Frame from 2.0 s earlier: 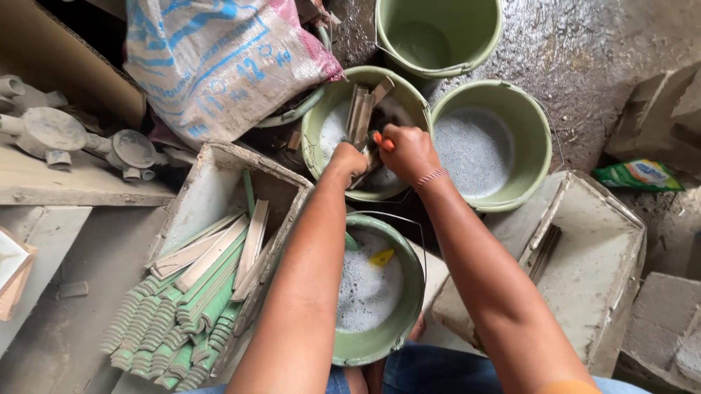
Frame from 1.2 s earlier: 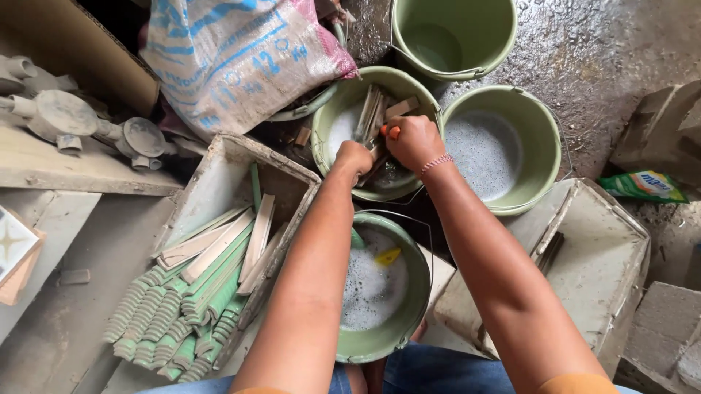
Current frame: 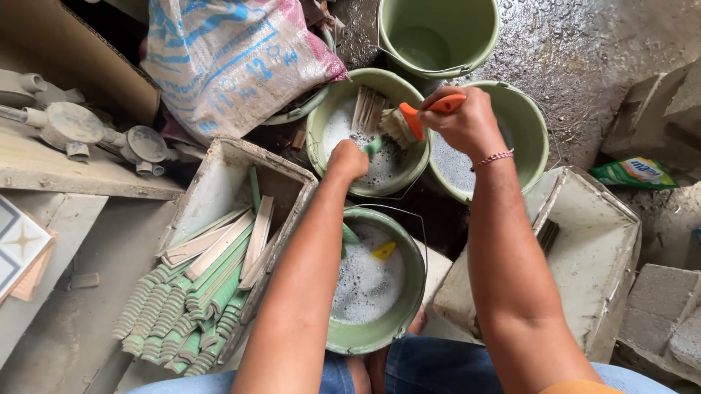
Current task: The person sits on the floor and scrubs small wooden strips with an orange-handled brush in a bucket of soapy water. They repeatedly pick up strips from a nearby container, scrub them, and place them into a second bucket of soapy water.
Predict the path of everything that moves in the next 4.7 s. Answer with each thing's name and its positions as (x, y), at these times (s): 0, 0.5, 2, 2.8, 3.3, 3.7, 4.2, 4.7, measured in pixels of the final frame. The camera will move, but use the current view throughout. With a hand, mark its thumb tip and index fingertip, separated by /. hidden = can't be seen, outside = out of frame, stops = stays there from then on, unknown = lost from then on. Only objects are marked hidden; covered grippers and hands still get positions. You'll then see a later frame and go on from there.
orange-handled brush: (414, 118) (387, 150) (409, 112) (393, 111) (382, 116) (397, 114) (415, 105) (390, 127)
pair of green and beige strips: (370, 148) (363, 168) (386, 103) (350, 126) (326, 116) (324, 121) (345, 140) (330, 139)
left hand: (361, 155)/(359, 160) (371, 168)/(365, 160) (387, 138)/(383, 133) (331, 86)/(323, 78) (304, 93)/(299, 87) (296, 100)/(292, 95) (305, 91)/(325, 90) (304, 115)/(300, 110)
right hand: (425, 118)/(417, 107) (390, 153)/(385, 144) (378, 89)/(382, 73) (381, 91)/(371, 98) (395, 103)/(409, 102) (417, 101)/(424, 106) (437, 86)/(444, 89) (407, 107)/(411, 116)

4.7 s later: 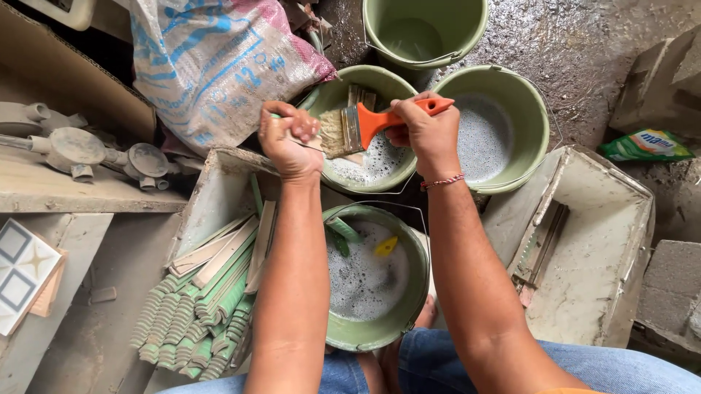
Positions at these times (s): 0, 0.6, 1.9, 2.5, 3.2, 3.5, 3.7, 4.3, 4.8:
orange-handled brush: (378, 121) (403, 145) (420, 125) (442, 106) (440, 102) (404, 106) (379, 122) (387, 104) (414, 96)
pair of green and beige strips: (320, 139) (339, 161) (342, 257) stops
green and beige strip: hidden hidden (361, 112) (369, 119) (350, 124) (353, 101) (348, 121) (337, 137) (341, 126)
left hand: (291, 118)/(287, 113) (317, 144)/(323, 144) (351, 217)/(329, 195) (377, 152)/(360, 131) (350, 154)/(344, 151) (348, 131)/(352, 122) (346, 147)/(343, 136) (335, 166)/(329, 143) (325, 146)/(332, 144)
right hand: (392, 101)/(399, 108) (405, 126)/(414, 129) (429, 121)/(431, 118) (452, 99)/(455, 99) (446, 94)/(449, 93) (409, 117)/(414, 104) (385, 138)/(385, 125) (386, 123)/(388, 113) (416, 106)/(421, 98)

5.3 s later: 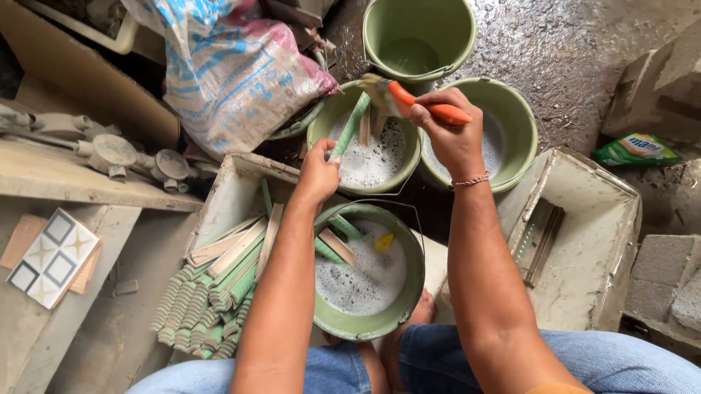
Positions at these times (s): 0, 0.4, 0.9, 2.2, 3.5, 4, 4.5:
orange-handled brush: (407, 102) (415, 110) (396, 102) (374, 119) (416, 116) (421, 112) (445, 99)
green and beige strip: (348, 129) (343, 126) (302, 132) (300, 141) (366, 247) (350, 240) (350, 242)
left hand: (335, 160)/(339, 148) (340, 151)/(338, 138) (324, 125)/(314, 116) (307, 119)/(299, 102) (369, 203)/(358, 192) (378, 257)/(379, 257) (367, 142)/(355, 137)
right hand: (411, 106)/(416, 100) (416, 102)/(420, 103) (405, 91)/(410, 91) (381, 101)/(389, 101) (424, 98)/(431, 109) (430, 93)/(437, 102) (456, 83)/(460, 88)

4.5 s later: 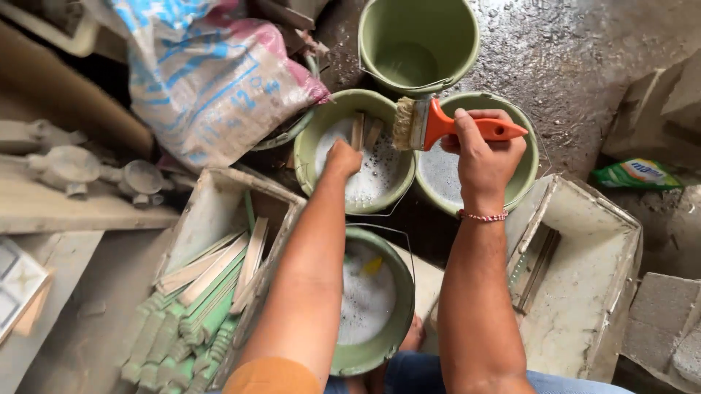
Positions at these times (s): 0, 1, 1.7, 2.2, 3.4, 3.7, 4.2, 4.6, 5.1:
orange-handled brush: (445, 125) (381, 134) (388, 134) (369, 154) (376, 150) (403, 131) (395, 132) (388, 125) (363, 152)
green and beige strip: (357, 134) (324, 172) (328, 172) (317, 165) (333, 155) (341, 157) (330, 151) (335, 144) (332, 128)
left hand: (360, 154)/(347, 147) (330, 184)/(336, 169) (331, 182)/(337, 164) (319, 173)/(320, 161) (338, 179)/(339, 162) (325, 181)/(312, 138) (324, 168)/(306, 125) (338, 162)/(331, 142) (334, 161)/(326, 134)
right hand: (458, 109)/(462, 115) (385, 147)/(383, 142) (389, 147)/(391, 140) (372, 160)/(380, 147) (380, 154)/(390, 146) (403, 138)/(413, 133) (400, 135)/(411, 133) (388, 140)/(400, 134) (363, 171)/(370, 165)

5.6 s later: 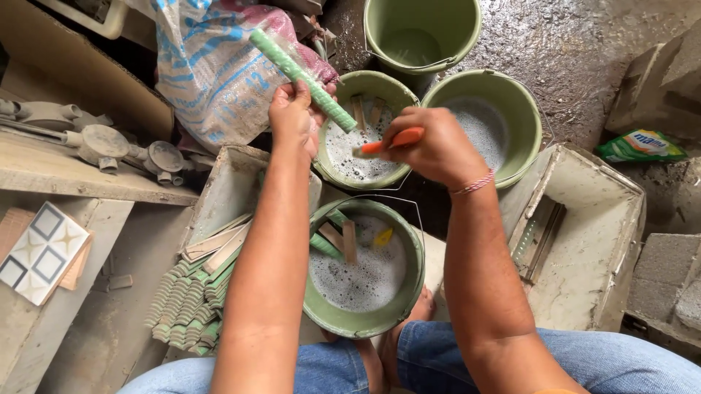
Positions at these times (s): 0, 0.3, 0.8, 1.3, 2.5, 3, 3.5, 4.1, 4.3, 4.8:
orange-handled brush: (383, 144) (402, 102) (401, 110) (420, 109) (437, 98) (439, 98) (444, 97) (439, 101) (425, 115) (387, 116)
green and beige strip: (303, 81) (304, 97) (298, 105) (407, 172) (366, 233) stops
bunch of green and beige strips: hidden hidden hidden (360, 114) (360, 114) (373, 122) (369, 135) (367, 147) (361, 129) (334, 138)
left hand: (300, 80)/(300, 85) (302, 81)/(318, 84) (299, 99)/(307, 79) (401, 190)/(399, 178) (374, 152)/(360, 149) (380, 162)/(363, 148) (367, 158)/(355, 146) (369, 159)/(363, 158) (358, 152)/(349, 142) (331, 162)/(322, 144)
right hand: (386, 155)/(389, 149) (402, 91)/(418, 87) (407, 97)/(415, 104) (425, 96)/(433, 102) (444, 88)/(454, 90) (444, 88)/(454, 91) (447, 87)/(458, 89) (444, 90)/(456, 90) (424, 112)/(437, 100) (385, 121)/(394, 110)

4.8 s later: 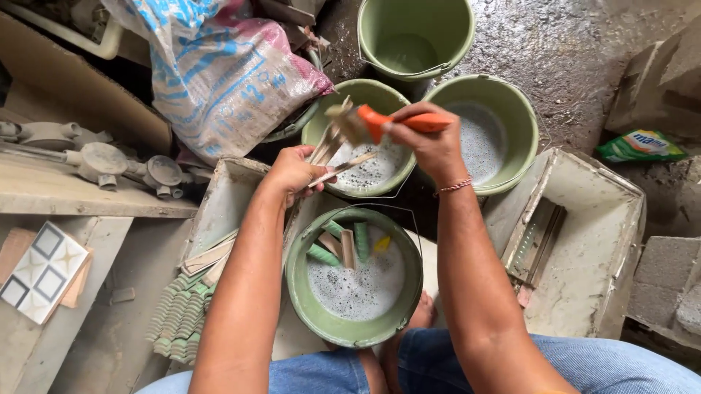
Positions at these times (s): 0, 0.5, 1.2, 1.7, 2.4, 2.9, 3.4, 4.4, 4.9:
orange-handled brush: (381, 124) (374, 114) (383, 112) (377, 123) (386, 107) (381, 128) (408, 97) (417, 112) (393, 115)
bunch of green and beige strips: (330, 148) (327, 147) (331, 148) (323, 140) (330, 142) (336, 119) (339, 131) (335, 155) (342, 145)
left hand: (328, 171)/(319, 153) (324, 169)/(325, 154) (322, 176)/(325, 161) (325, 165)/(322, 151) (327, 169)/(325, 154) (333, 153)/(331, 135) (326, 158)/(324, 137) (309, 150)/(328, 147) (333, 139)/(319, 137)
right hand: (380, 129)/(388, 118) (376, 131)/(379, 124) (382, 127)/(387, 121) (378, 133)/(386, 126) (385, 116)/(393, 115) (382, 119)/(395, 111) (403, 102)/(410, 95) (423, 97)/(429, 100) (401, 97)/(413, 102)

